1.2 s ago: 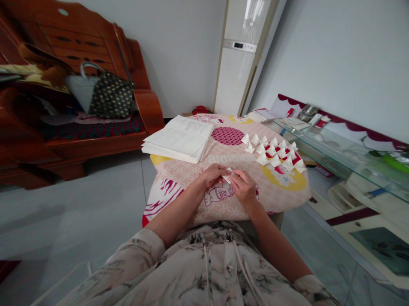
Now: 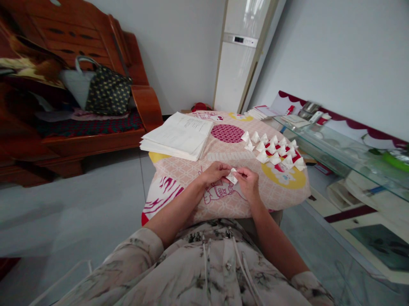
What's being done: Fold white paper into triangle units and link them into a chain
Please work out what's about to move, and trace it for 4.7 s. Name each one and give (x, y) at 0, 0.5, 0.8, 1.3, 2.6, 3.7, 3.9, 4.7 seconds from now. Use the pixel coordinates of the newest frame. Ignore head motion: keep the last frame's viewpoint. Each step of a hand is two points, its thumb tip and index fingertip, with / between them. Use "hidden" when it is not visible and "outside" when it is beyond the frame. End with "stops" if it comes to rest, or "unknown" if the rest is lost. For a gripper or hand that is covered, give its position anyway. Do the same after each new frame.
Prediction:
left hand: (235, 174)/(233, 177) (232, 168)/(226, 176) (232, 166)/(229, 173) (233, 167)/(229, 175) (235, 167)/(234, 174) (238, 177)/(232, 180) (239, 179)/(235, 180) (236, 174)/(232, 177)

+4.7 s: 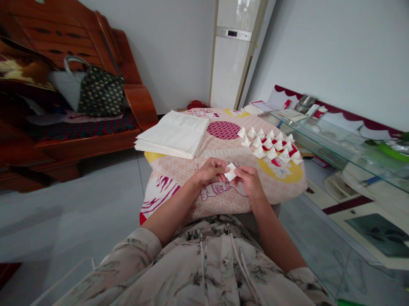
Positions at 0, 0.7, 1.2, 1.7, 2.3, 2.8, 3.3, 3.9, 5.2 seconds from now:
left hand: (232, 171)/(228, 174) (233, 168)/(231, 172) (232, 166)/(230, 169) (229, 163)/(226, 165) (230, 166)/(226, 168) stops
right hand: (234, 170)/(234, 176) (235, 169)/(235, 172) (234, 168)/(232, 172) (240, 170)/(232, 162) (232, 173)/(224, 170) (227, 175)/(222, 173) (228, 172)/(226, 171) (232, 170)/(231, 171) (233, 166)/(233, 174)

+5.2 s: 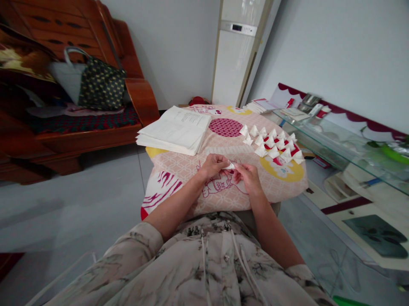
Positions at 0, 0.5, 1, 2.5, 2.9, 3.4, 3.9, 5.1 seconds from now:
left hand: (232, 163)/(229, 166) (233, 163)/(229, 167) (234, 163)/(229, 168) (234, 172)/(229, 173) (235, 167)/(230, 172) stops

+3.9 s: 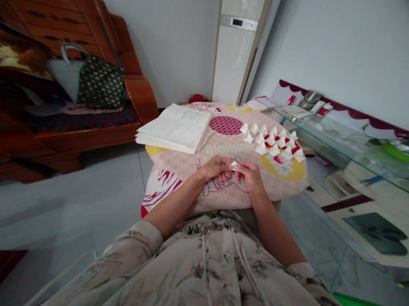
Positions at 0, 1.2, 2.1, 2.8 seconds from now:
left hand: (237, 168)/(230, 171) (237, 166)/(231, 173) (236, 161)/(229, 171) (233, 157)/(229, 163)

